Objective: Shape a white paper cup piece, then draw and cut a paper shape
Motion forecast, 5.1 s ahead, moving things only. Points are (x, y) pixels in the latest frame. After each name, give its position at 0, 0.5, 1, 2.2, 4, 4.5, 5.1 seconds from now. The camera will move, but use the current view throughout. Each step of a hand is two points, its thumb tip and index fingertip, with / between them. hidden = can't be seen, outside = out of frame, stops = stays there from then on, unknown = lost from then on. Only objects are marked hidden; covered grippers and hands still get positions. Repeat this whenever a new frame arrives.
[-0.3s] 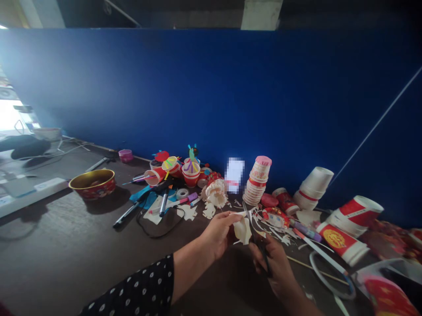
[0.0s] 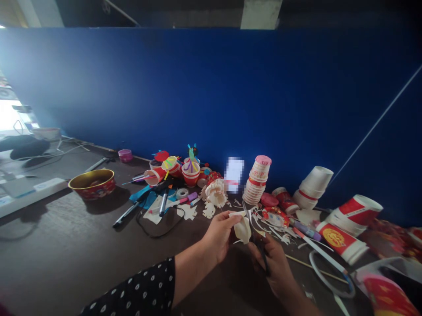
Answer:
left hand: (244, 217)/(240, 218) (246, 218)/(243, 221) (248, 218)/(246, 220) (243, 208)/(239, 208) (241, 214)/(239, 214) (239, 214)/(238, 214) (239, 218)/(239, 219)
right hand: (247, 242)/(250, 243) (249, 243)/(248, 239) (252, 243)/(250, 238) (253, 246)/(253, 245) (252, 249)/(253, 248) (251, 249)/(253, 252) (250, 250)/(251, 249)

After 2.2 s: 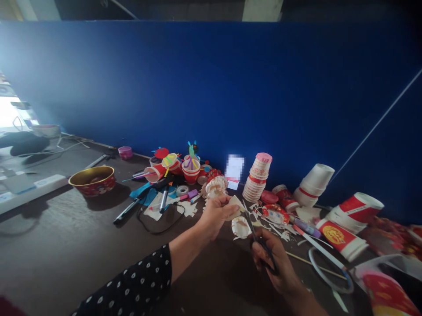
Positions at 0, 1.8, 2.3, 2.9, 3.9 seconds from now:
left hand: (243, 206)/(240, 205) (241, 211)/(239, 211) (239, 211)/(238, 211) (239, 215)/(239, 216) (237, 215)/(234, 216)
right hand: (253, 243)/(252, 241) (252, 245)/(252, 245) (250, 246)/(253, 249) (250, 247)/(251, 246) (246, 246)/(252, 253)

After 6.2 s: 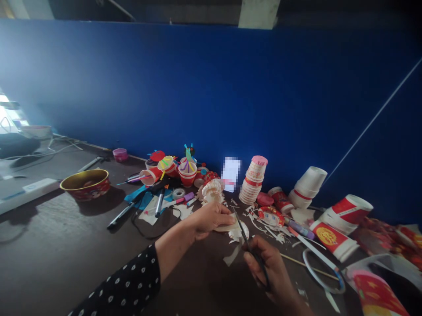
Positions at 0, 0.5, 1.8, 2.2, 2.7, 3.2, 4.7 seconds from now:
white paper cup piece: (233, 229) (233, 231) (248, 231) (244, 224) (237, 218) (236, 213) (236, 211)
black-handled scissors: (247, 243) (249, 244) (270, 231) (264, 232) (256, 233) (250, 237) (243, 236)
left hand: (238, 222)/(232, 228) (243, 227)/(236, 233) (253, 237)/(251, 230) (249, 230)/(249, 228) (240, 220)/(236, 219) (241, 215)/(237, 218) (240, 216)/(236, 220)
right hand: (243, 252)/(245, 257) (244, 250)/(248, 257) (258, 232)/(266, 227) (254, 232)/(259, 228) (244, 238)/(256, 233) (242, 238)/(249, 235) (247, 238)/(247, 235)

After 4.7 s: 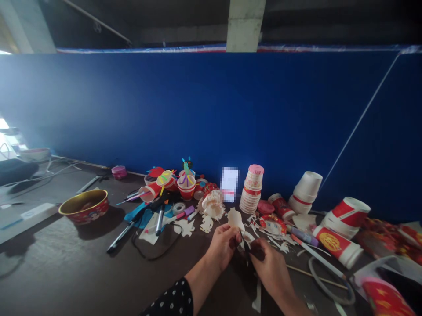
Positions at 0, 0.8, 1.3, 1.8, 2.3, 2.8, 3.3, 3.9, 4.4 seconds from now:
white paper cup piece: (237, 223) (238, 222) (236, 224) (235, 221) (235, 219) (230, 216) (234, 218) stops
black-handled scissors: (247, 249) (251, 247) (254, 244) (247, 244) (262, 239) (247, 247) (249, 250) (250, 245) (250, 245)
left hand: (241, 228)/(237, 233) (243, 227)/(244, 225) (238, 224)/(235, 228) (238, 224)/(235, 228) (237, 225)/(234, 225) (235, 221)/(231, 222) (242, 225)/(238, 226) (245, 227)/(242, 225) (246, 228)/(242, 226)
right hand: (250, 251)/(251, 248) (248, 246)/(246, 256) (252, 245)/(251, 253) (245, 252)/(241, 247) (257, 239)/(257, 240) (242, 256)/(251, 267) (243, 256)/(251, 267) (246, 253)/(250, 264) (247, 254)/(241, 259)

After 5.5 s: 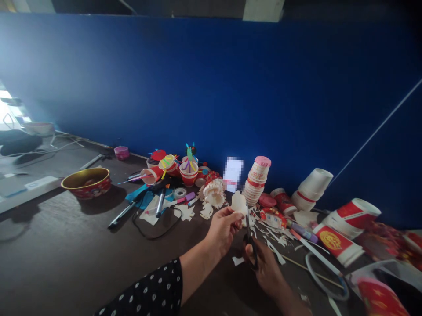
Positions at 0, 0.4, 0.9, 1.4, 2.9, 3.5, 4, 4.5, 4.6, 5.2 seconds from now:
white paper cup piece: (239, 205) (240, 206) (240, 206) (241, 206) (244, 208) (244, 209) stops
left hand: (245, 214)/(237, 216) (246, 214)/(238, 217) (245, 213)/(238, 219) (245, 214)/(237, 215) (241, 216)/(232, 205) (239, 216)/(232, 203) (238, 213)/(232, 205) (238, 209)/(231, 210) (238, 209)/(231, 210) (241, 213)/(234, 214)
right hand: (245, 244)/(243, 249) (245, 245)/(246, 254) (247, 245)/(248, 255) (248, 246)/(247, 256) (250, 248)/(256, 261) (248, 249)/(254, 262) (247, 249)/(254, 262) (248, 249)/(254, 261) (248, 249)/(254, 262) (253, 249)/(257, 263)

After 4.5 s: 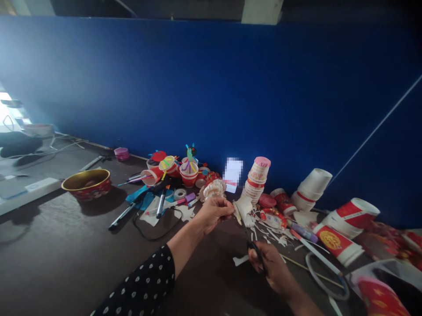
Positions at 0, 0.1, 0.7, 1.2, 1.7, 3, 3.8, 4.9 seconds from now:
white paper cup piece: (244, 210) (244, 210) (247, 211) (243, 208) (241, 210) (248, 215) (248, 214) (250, 219)
black-handled scissors: (249, 240) (249, 240) (254, 239) (255, 237) stops
left hand: (238, 209)/(231, 210) (238, 210)/(231, 210) (241, 214)/(234, 214) (244, 217)/(235, 216) (247, 216)/(242, 217) (256, 221)/(248, 224) stops
right hand: (248, 249)/(254, 262) (248, 249)/(254, 262) (254, 249)/(257, 263) (256, 247)/(259, 261) (259, 248)/(257, 261) stops

